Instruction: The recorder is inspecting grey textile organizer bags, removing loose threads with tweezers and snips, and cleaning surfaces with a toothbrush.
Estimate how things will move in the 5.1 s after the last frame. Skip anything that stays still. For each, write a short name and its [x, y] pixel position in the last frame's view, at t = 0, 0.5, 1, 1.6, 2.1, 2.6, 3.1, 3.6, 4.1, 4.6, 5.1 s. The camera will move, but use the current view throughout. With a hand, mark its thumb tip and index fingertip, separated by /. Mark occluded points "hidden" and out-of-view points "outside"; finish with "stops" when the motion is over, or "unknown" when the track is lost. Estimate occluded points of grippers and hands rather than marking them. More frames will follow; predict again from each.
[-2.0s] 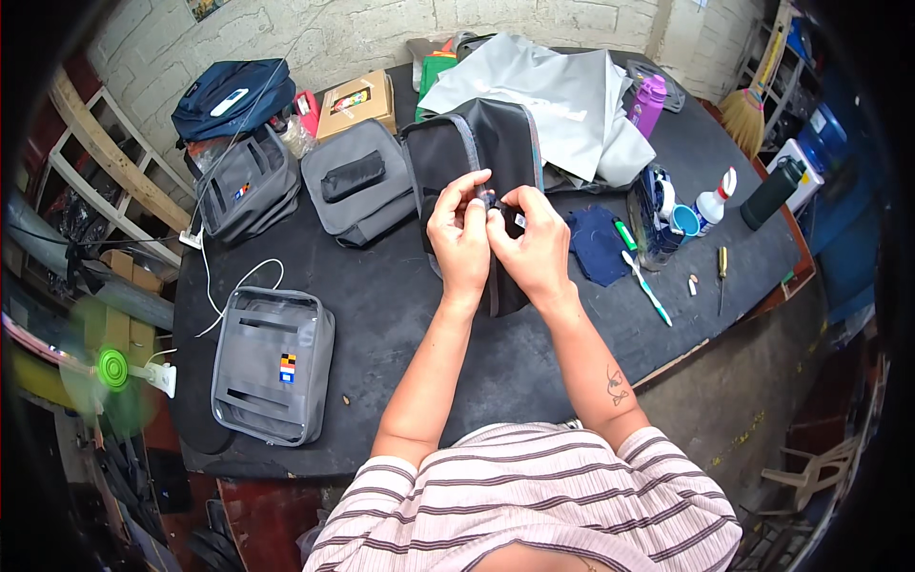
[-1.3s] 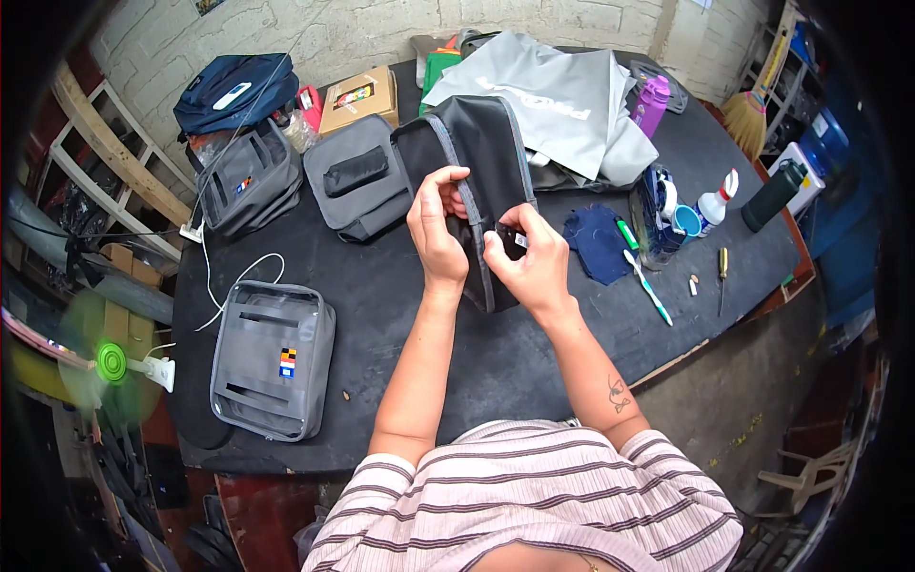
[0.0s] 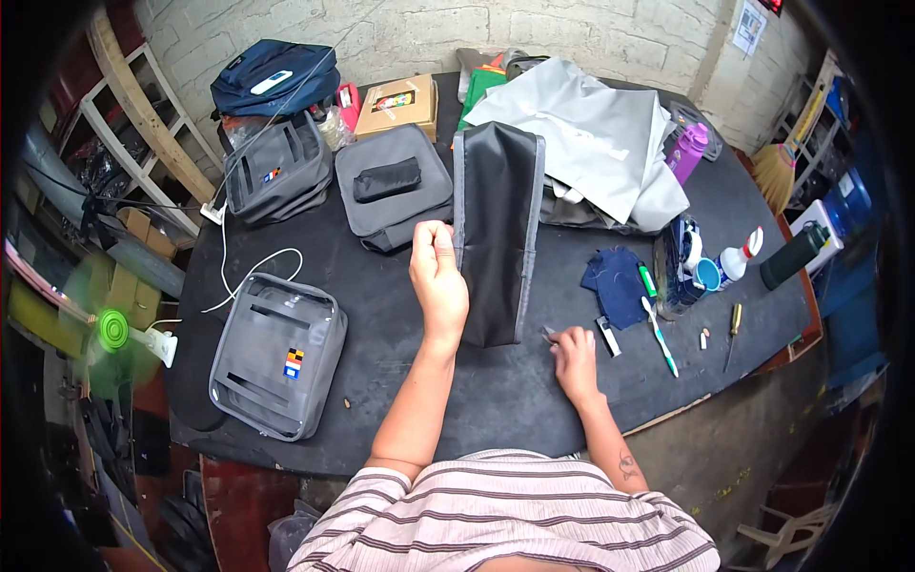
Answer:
grey organizer bag with clear lid: [496, 229] [505, 202] [503, 229] [502, 214] [508, 235] [506, 235] [507, 238] [499, 236] [503, 239] [501, 225] [501, 226]
black lighter: [608, 337] [608, 337] [608, 337] [608, 337] [608, 337] [608, 337] [608, 337] [603, 318] [597, 299] [511, 282] [512, 275]
green thread snips: [552, 337] [546, 329] [531, 306] [466, 257] [568, 305] [576, 322] stops
left hand: [442, 228]/[449, 239] [492, 239]/[482, 226] [461, 220]/[462, 219] [459, 226]/[461, 225] [496, 245]/[462, 209] [490, 249]/[457, 208] [495, 249]/[487, 215] [475, 268]/[491, 215] [483, 291]/[469, 202] [491, 283]/[473, 208] [494, 290]/[480, 211]
right hand: [559, 349]/[558, 337] [543, 226]/[561, 210] [530, 282]/[549, 268] [497, 250]/[494, 227] [569, 303]/[581, 290] [668, 398]/[667, 397] [646, 410]/[645, 408] [614, 329]/[625, 315] [586, 298]/[592, 274] [495, 276]/[515, 265] [494, 266]/[516, 257]

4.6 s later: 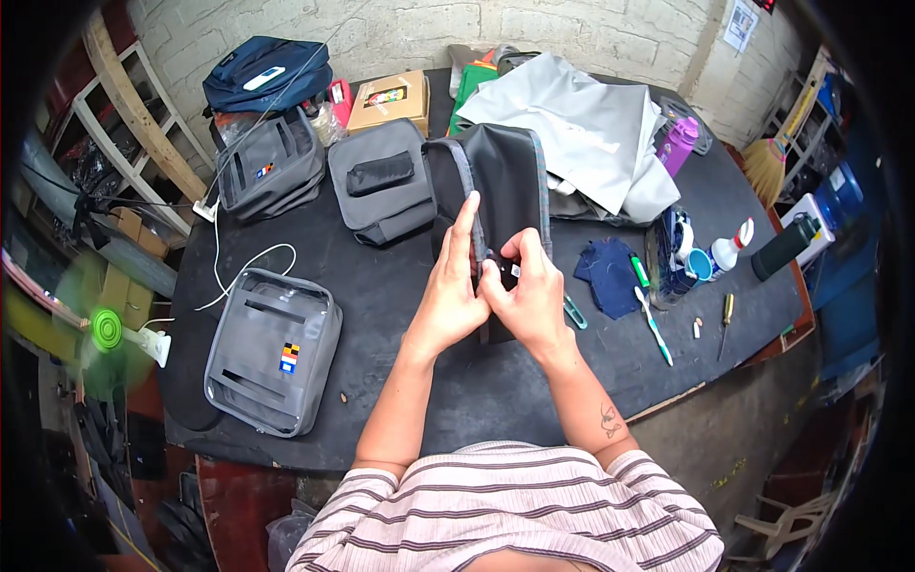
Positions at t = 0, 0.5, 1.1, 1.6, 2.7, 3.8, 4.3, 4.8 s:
grey organizer bag with clear lid: [496, 214] [497, 214] [501, 243] [526, 218] [493, 239] [513, 200] [496, 198] [494, 202]
black lighter: [508, 270] [508, 263] [582, 222] [576, 251] [533, 339] [591, 238] [596, 270] [601, 304]
left hand: [487, 272]/[469, 198] [490, 278]/[476, 200] [437, 214]/[438, 194] [503, 247]/[484, 242] [473, 221]/[444, 212] [485, 257]/[472, 208] [481, 251]/[459, 207] [429, 200]/[435, 207]
right hand: [491, 264]/[511, 253] [490, 254]/[512, 245] [542, 230]/[557, 207] [553, 251]/[554, 228] [488, 344]/[512, 327] [549, 238]/[559, 191] [564, 300]/[580, 284] [505, 246]/[522, 230]

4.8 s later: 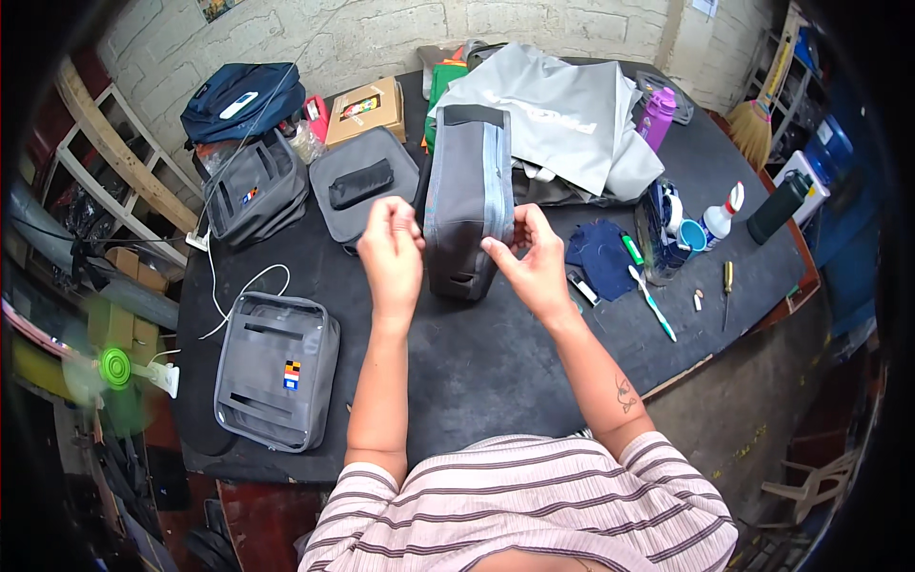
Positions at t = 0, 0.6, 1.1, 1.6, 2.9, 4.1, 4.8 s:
grey organizer bag with clear lid: [467, 200] [468, 215] [457, 216] [462, 209] [480, 231] [465, 220] [468, 242]
green thread snips: [559, 293] [559, 294] [519, 217] [461, 232] [541, 184] [561, 286] [561, 286]
left hand: [402, 207]/[410, 213] [428, 245]/[427, 237] [411, 226]/[419, 225] [418, 229]/[421, 226] [446, 164]/[448, 173] [508, 237]/[475, 204] [505, 295]/[483, 299]
right hand: [485, 242]/[500, 225] [558, 314]/[567, 296] [529, 234]/[534, 204] [479, 242]/[478, 217] [535, 188]/[548, 171] [490, 166]/[499, 165] [501, 180]/[508, 173]

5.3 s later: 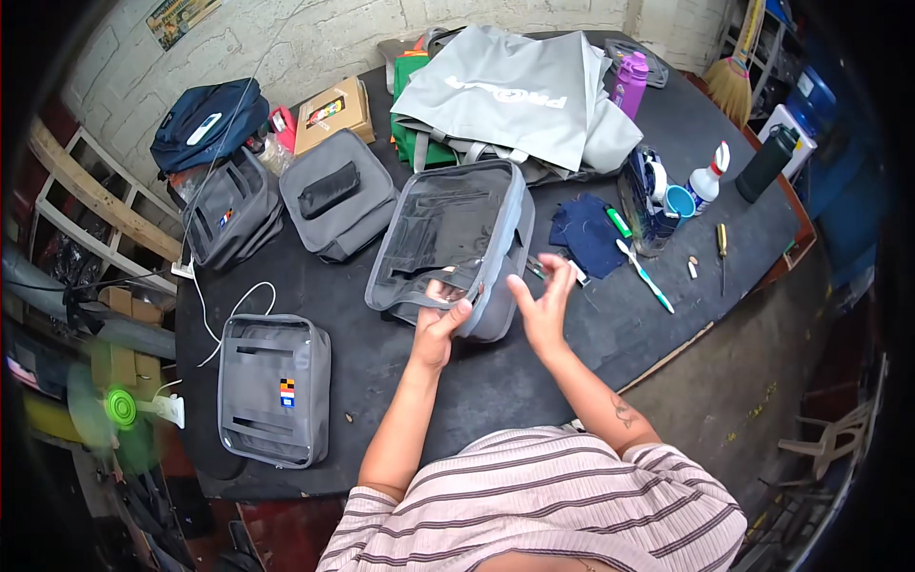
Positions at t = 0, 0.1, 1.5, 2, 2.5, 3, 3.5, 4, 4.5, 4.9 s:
grey organizer bag with clear lid: [453, 250] [451, 247] [444, 243] [454, 251] [427, 287] [436, 238] [471, 210] [447, 245] [488, 252] [484, 296]
left hand: [466, 299]/[463, 269] [455, 284]/[473, 279] [467, 242]/[430, 177] [447, 216]/[458, 194] [388, 256]/[415, 177] [503, 270]/[407, 178] [403, 230]/[402, 229] [319, 199]/[314, 192] [425, 165]/[437, 152] [401, 163]/[453, 181]
right hand: [503, 285]/[528, 264] [497, 304]/[528, 272] [485, 218]/[491, 214] [503, 220]/[511, 218] [506, 267]/[525, 230] [501, 195]/[498, 190] [539, 217]/[523, 212] [587, 211]/[581, 201] [483, 196]/[488, 177] [439, 222]/[452, 183]

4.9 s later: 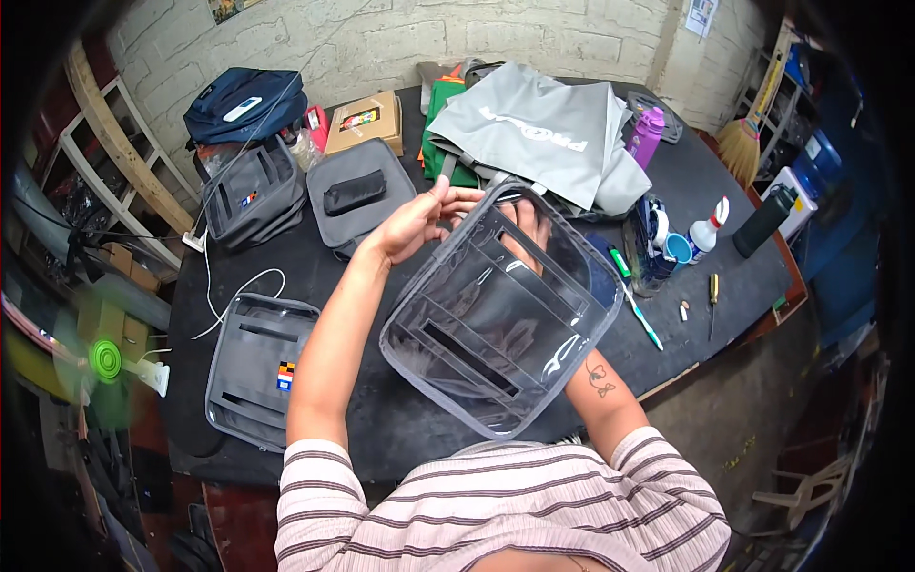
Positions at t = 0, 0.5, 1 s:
grey organizer bag with clear lid: [497, 307] [476, 326] [478, 328]
left hand: [443, 174]/[483, 200] [449, 237]/[439, 248] [467, 291]/[448, 294]
right hand: [467, 235]/[485, 201] [464, 267]/[465, 236] [494, 309]/[513, 300]

